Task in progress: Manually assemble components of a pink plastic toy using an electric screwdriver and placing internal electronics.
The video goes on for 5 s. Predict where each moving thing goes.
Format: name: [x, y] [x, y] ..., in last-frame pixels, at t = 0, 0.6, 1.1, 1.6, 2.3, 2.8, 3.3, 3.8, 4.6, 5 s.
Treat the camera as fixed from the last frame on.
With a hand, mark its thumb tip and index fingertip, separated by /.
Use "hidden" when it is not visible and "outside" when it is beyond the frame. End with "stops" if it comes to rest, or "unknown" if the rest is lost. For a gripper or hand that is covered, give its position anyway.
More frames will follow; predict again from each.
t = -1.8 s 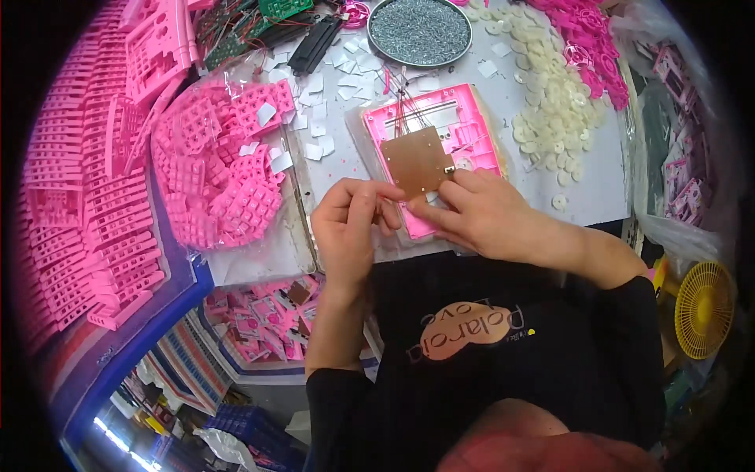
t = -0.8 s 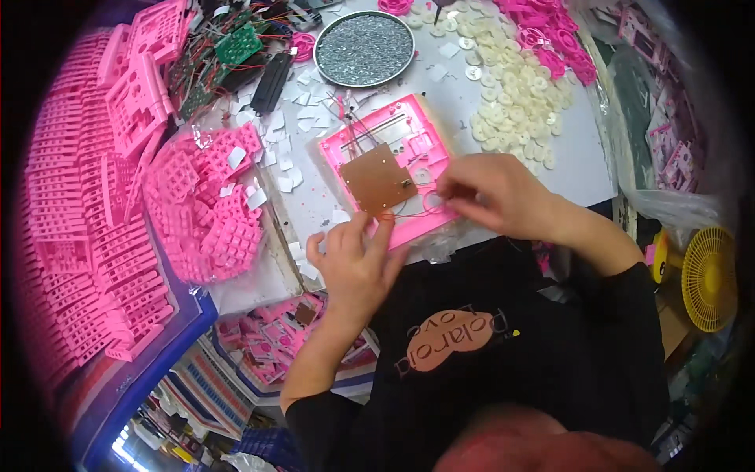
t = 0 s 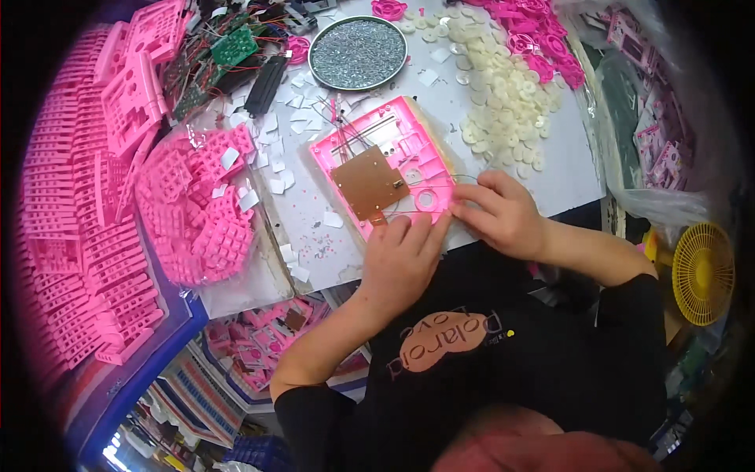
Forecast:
left hand: [432, 248]/[446, 215] [374, 187]/[362, 167] [334, 132]/[325, 116] [357, 155]/[358, 131] [378, 153]/[372, 151] [383, 157]/[380, 153] [375, 160]/[370, 156] [360, 139]/[355, 141] [364, 133]/[358, 131] [370, 136]/[363, 132]
right hand: [468, 216]/[460, 207] [361, 133]/[376, 122] [377, 200]/[364, 191] [378, 130]/[376, 121] [411, 180]/[417, 172] [410, 180]/[416, 170] [404, 175]/[404, 167] [394, 168]/[392, 160] [393, 146]/[389, 137] [412, 161]/[399, 155]

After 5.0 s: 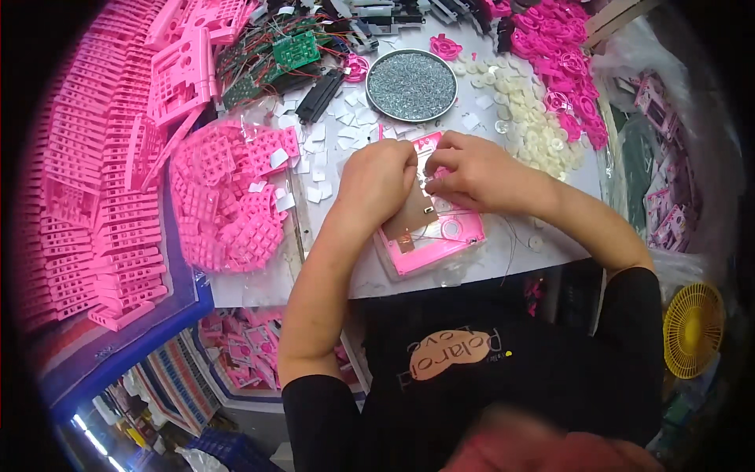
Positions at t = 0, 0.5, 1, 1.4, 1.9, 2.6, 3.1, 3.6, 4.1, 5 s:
black and gray plastic roller mechanism: hidden hidden hidden hidden [417, 10] [414, 198] [416, 208] stops
left hand: [411, 167]/[405, 162] [382, 141]/[372, 137] [405, 186]/[397, 182] [405, 198]/[404, 193] [400, 204]/[397, 199] [381, 198]/[376, 194] [396, 206]/[394, 199] [403, 219]/[406, 209] [403, 206]/[396, 199] [398, 213]/[396, 206]
right hand: [446, 197]/[435, 190] [437, 199]/[428, 182] [412, 185]/[416, 176] [427, 214]/[416, 185] [421, 23]/[413, 14] [429, 201]/[410, 179] [432, 204]/[428, 177] [432, 224]/[421, 204] [443, 228]/[423, 208] [439, 222]/[424, 208]

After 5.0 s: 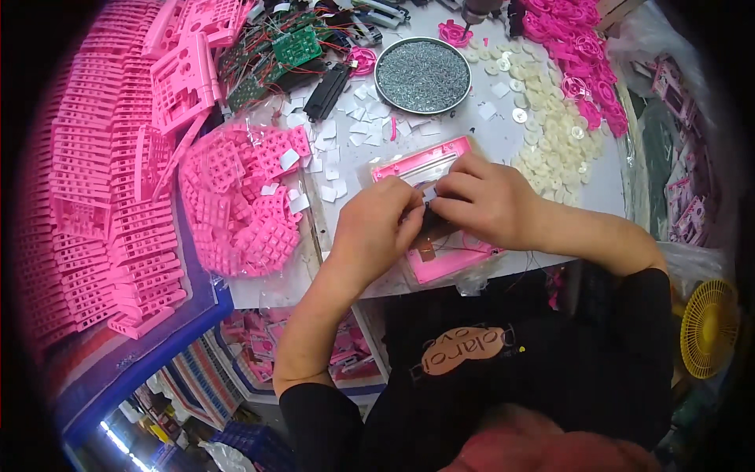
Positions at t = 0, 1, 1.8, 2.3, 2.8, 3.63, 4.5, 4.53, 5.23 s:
black and gray plastic roller mechanism: [432, 214] [439, 207] [436, 206] [436, 209] [433, 212] [431, 213] [444, 205] [447, 204] [437, 206]
electric screwdriver: [478, 8] [478, 8] [478, 8] [478, 8] [478, 8] [478, 8] [564, 40] [575, 48] [627, 164]
left hand: [415, 210]/[412, 203] [404, 105]/[393, 102] [416, 205]/[408, 194] [412, 204]/[412, 197] [409, 218]/[421, 209] [421, 197]/[413, 189] [435, 180]/[432, 172] [434, 198]/[435, 190] [414, 207]/[404, 194]
right hand: [457, 218]/[441, 204] [502, 155]/[489, 107] [457, 219]/[442, 187] [451, 217]/[436, 194] [453, 221]/[437, 202] [461, 224]/[446, 201] [523, 34]/outside [511, 73]/[492, 30] [515, 193]/[504, 146]

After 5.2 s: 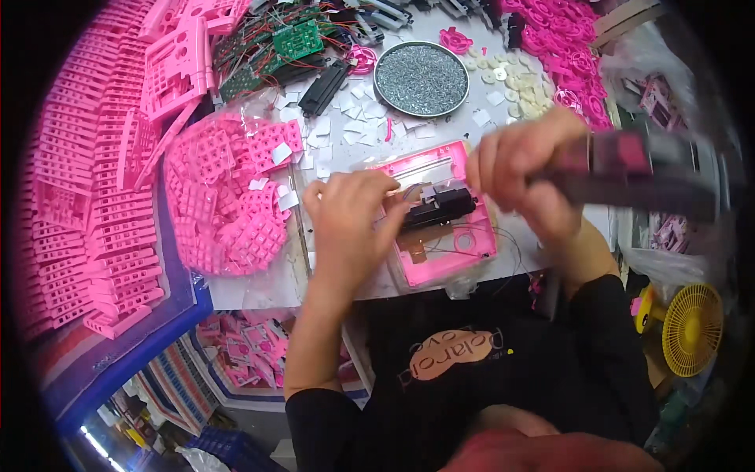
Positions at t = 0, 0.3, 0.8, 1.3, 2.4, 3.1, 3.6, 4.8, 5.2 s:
electric screwdriver: [619, 172] [554, 41] hidden hidden outside [551, 11] [586, 73] [580, 266] [655, 99]
left hand: [407, 209]/[398, 195] [404, 207]/[412, 198] [410, 203]/[408, 194] [412, 201]/[407, 195] [420, 198]/[414, 190] [419, 236]/[406, 202] [425, 239]/[415, 216] [434, 244]/[426, 218] [430, 234]/[424, 211]
right hand: [526, 193]/[516, 149] [488, 89]/[498, 26] [447, 220]/[437, 193] [448, 221]/[437, 198] [457, 226]/[443, 195] [638, 38]/[648, 13] [514, 123]/[477, 39] [437, 268]/[437, 231] [476, 233]/[441, 160]

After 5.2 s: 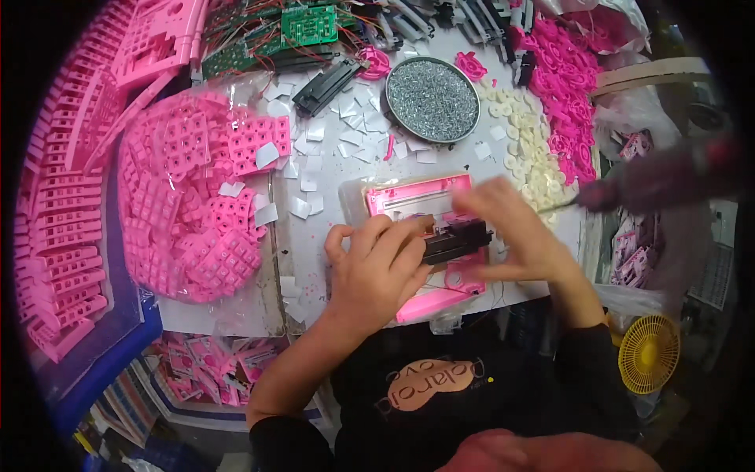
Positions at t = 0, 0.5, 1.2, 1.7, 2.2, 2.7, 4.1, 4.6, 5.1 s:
black and gray plastic roller mechanism: [448, 242] [435, 202] [442, 192] [426, 196] [426, 196] [430, 192] hidden hidden hidden
electric screwdriver: [667, 177] [667, 177] [667, 177] [661, 157] [662, 237] [609, 151] hidden [594, 103] [594, 103]
pink round plastic knob: hidden hidden hidden hidden hidden hidden [435, 248] [445, 241] [452, 243]
left hand: [418, 266]/[420, 243] [407, 262]/[394, 217] [410, 198]/[402, 178] [421, 104]/[414, 106] [446, 239]/[449, 231] [421, 209]/[415, 189] [429, 286]/[437, 246] [237, 242]/[194, 191] unknown
right hand: [470, 270]/[453, 194] [434, 191]/[438, 193] [445, 208]/[443, 177] [554, 180]/[500, 97] [599, 272]/[585, 212] [481, 155]/[490, 131] [441, 238]/[439, 226] [452, 235]/[448, 219] [471, 237]/[465, 220]

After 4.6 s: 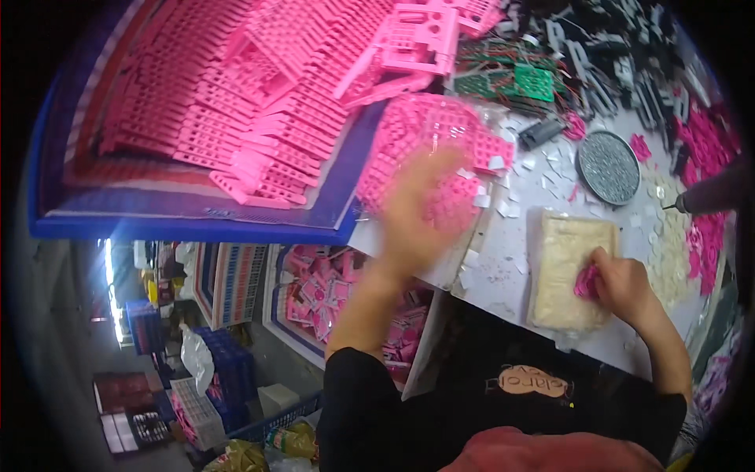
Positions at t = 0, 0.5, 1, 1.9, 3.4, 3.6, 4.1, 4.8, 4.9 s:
pink toy panel with keypad holes: hidden [329, 55] [562, 209] [534, 220] [598, 232] [593, 236] [573, 251] [577, 229] [584, 211]
Hello Kitty printed faceplate: hidden hidden hidden hidden [582, 243] [578, 247] [564, 265] [572, 242] [579, 227]
left hand: [468, 202]/[458, 159] [305, 62]/[298, 70] [484, 218]/[480, 191] [506, 226]/[505, 181] [570, 262]/[538, 189] [570, 265]/[543, 194] [544, 234]/[522, 192] [528, 241]/[536, 238] [535, 233]/[535, 229]
right hand: [595, 278]/[597, 263] [607, 281]/[608, 265] [659, 222]/[607, 198] unknown

